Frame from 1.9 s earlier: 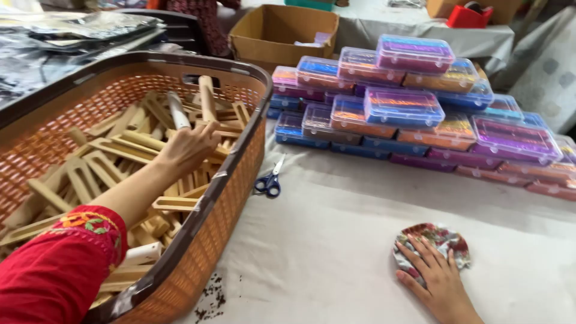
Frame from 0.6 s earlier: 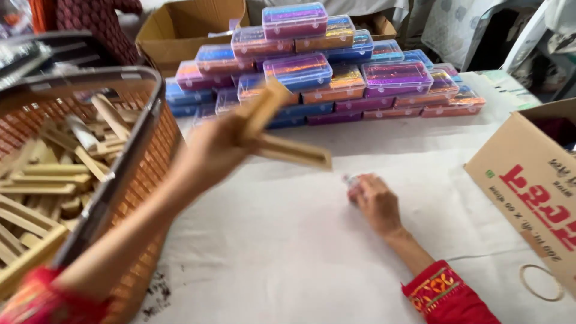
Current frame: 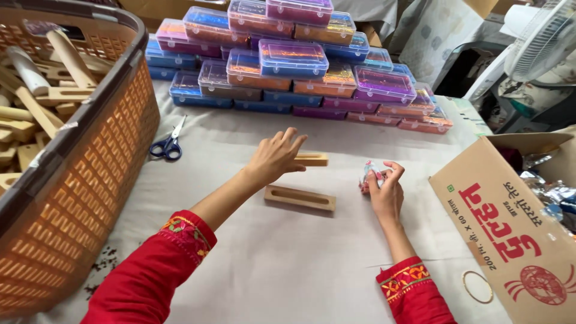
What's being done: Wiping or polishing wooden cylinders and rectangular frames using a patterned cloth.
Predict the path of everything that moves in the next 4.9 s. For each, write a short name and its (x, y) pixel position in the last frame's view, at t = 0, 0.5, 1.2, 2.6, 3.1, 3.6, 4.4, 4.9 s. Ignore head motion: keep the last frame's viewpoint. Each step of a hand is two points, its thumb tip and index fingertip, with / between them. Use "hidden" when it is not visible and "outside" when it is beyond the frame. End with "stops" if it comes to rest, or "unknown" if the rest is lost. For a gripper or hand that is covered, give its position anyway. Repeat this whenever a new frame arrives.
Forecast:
pale rounded grooved wooden piece: (300, 198) (294, 203) (312, 195) stops
left hand: (307, 170)/(302, 141) (276, 210)/(284, 190) (285, 158)/(290, 140) (119, 145)/(114, 125) (103, 126)/(116, 101) (43, 56)/(43, 49) (262, 147)/(269, 129) (27, 93)/outside
right hand: (370, 172)/(386, 163) (370, 171)/(384, 163) (370, 173)/(381, 165) (368, 179)/(372, 181) (369, 180)/(372, 183) (367, 181)/(373, 180) (362, 176)/(366, 180) (363, 179)/(368, 179)

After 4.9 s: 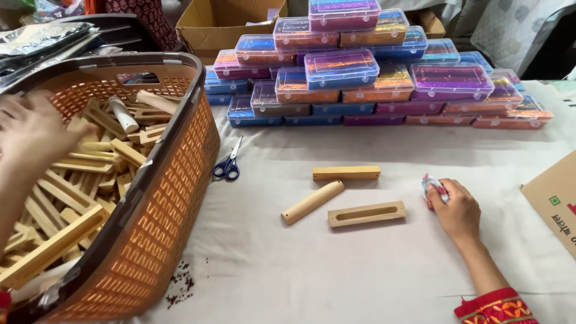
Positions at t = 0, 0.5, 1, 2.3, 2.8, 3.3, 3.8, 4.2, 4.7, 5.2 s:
floral patterned cloth: (433, 189) (441, 184) (446, 183) (437, 186) (438, 188) (438, 186) (438, 185) (440, 183) (443, 183) (447, 182)
pale rounded grooved wooden piece: (366, 214) (366, 214) (366, 214) (366, 214) (366, 214) (366, 214) (366, 214) (366, 214) (355, 186) (323, 165)
pale rounded wooden piece: (312, 202) (312, 202) (312, 202) (312, 202) (312, 202) (312, 202) (312, 202) (312, 202) (313, 195) (297, 184)
yellow rectangular wooden frame: hidden hidden hidden (283, 200) (283, 200) (283, 200) (283, 200) (283, 200) (283, 200) (273, 196)
yellow rectangular wooden frame: hidden hidden hidden (298, 170) (273, 147) stops
yellow rectangular wooden frame: hidden hidden hidden hidden hidden hidden (267, 127) (268, 183) (256, 177) (256, 177)
left hand: (105, 127)/(62, 111) (195, 165)/(188, 161) (185, 170)/(183, 163) (284, 135)/(266, 92) (159, 180)/(159, 162) (165, 154)/(163, 163) (222, 157)/(226, 140) (309, 189)/(302, 166) (355, 202)/(366, 190) (345, 186)/(333, 164)
right hand: (430, 187)/(437, 187) (438, 181)/(443, 183) (442, 180)/(449, 179) (435, 184)/(441, 185) (436, 185)/(443, 186) (433, 184)/(438, 186) (435, 182)/(442, 183) (439, 179)/(445, 177) (439, 181)/(444, 185) (442, 177)/(447, 180)

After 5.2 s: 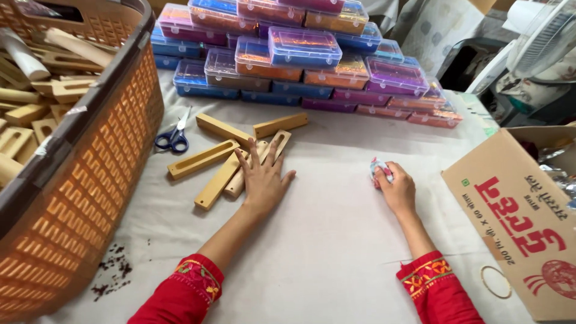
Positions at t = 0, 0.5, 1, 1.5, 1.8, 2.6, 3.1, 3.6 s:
floral patterned cloth: (380, 172) (376, 173) (372, 171) (371, 172) (373, 171) (342, 172) (349, 168) (346, 168)
pale rounded grooved wooden piece: (275, 151) (273, 156) (319, 183) (320, 188) (320, 192) (319, 187) (322, 181) (321, 180)
left hand: (293, 173)/(282, 152) (287, 175)/(277, 142) (295, 200)/(304, 183) (305, 199)/(306, 186) (304, 200)/(305, 195) (300, 211)/(294, 175) (300, 203)/(291, 172) (300, 200)/(292, 170)
right hand: (376, 168)/(380, 171) (374, 170)/(380, 169) (371, 171)/(376, 170) (371, 168)/(376, 169) (377, 166)/(380, 163) (336, 182)/(326, 171) (344, 182)/(335, 167) (340, 185)/(331, 170)

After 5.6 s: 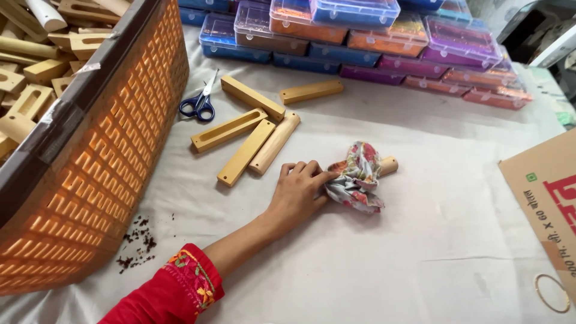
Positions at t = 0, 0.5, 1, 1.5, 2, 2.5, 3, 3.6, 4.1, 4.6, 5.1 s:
floral patterned cloth: (356, 178) (356, 178) (356, 178) (356, 178) (376, 162) (380, 165) (353, 169) (348, 169) (352, 165) (358, 163) (362, 159)
left hand: (326, 197)/(333, 174) (326, 198)/(334, 175) (327, 198)/(333, 175) (329, 199)/(324, 157) (331, 198)/(323, 159) (332, 196)/(324, 157) (330, 196)/(325, 161) (329, 196)/(325, 161) (331, 195)/(325, 160) (333, 194)/(323, 174) (331, 193)/(322, 175)

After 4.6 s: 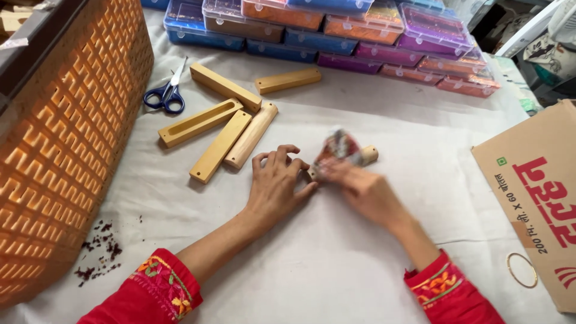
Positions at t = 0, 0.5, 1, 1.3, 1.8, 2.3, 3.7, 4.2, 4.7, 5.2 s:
floral patterned cloth: (337, 155) (342, 150) (359, 147) (334, 158) (333, 156) (335, 156) (330, 162) (362, 154) (392, 157) (327, 156)
left hand: (313, 187)/(302, 167) (312, 186)/(302, 168) (312, 187)/(302, 169) (311, 186)/(301, 167) (311, 185)/(301, 166) (312, 186)/(301, 167) (311, 187)/(301, 168) (311, 178)/(301, 160) (313, 183)/(309, 172) (310, 186)/(307, 143)
right hand: (346, 184)/(331, 169) (349, 181)/(333, 169) (356, 175)/(346, 163) (337, 189)/(320, 176) (336, 187)/(319, 176) (335, 185)/(320, 174) (333, 189)/(322, 175) (372, 161)/(360, 144) (387, 176)/(385, 159) (343, 181)/(331, 157)

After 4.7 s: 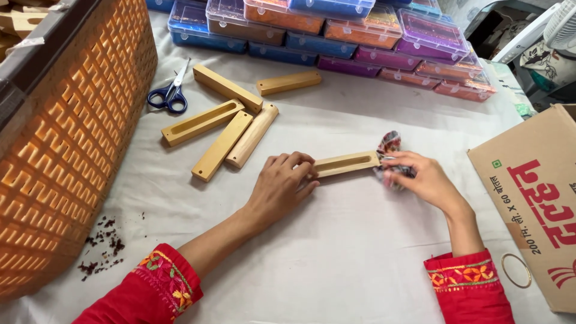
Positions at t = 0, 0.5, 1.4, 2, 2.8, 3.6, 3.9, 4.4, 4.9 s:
floral patterned cloth: (392, 159) (328, 157) (319, 160) (359, 145) (311, 161) (343, 148) (352, 142) (359, 141) (347, 145)
left hand: (314, 184)/(310, 173) (311, 186)/(308, 145) (308, 186)/(305, 148) (312, 186)/(306, 151) stops
right hand: (387, 177)/(385, 161) (343, 182)/(332, 159) (334, 187)/(322, 168) (366, 164)/(353, 152) (337, 185)/(317, 170) (355, 168)/(343, 160) (367, 166)/(348, 149) (370, 166)/(353, 149) (359, 171)/(344, 155)

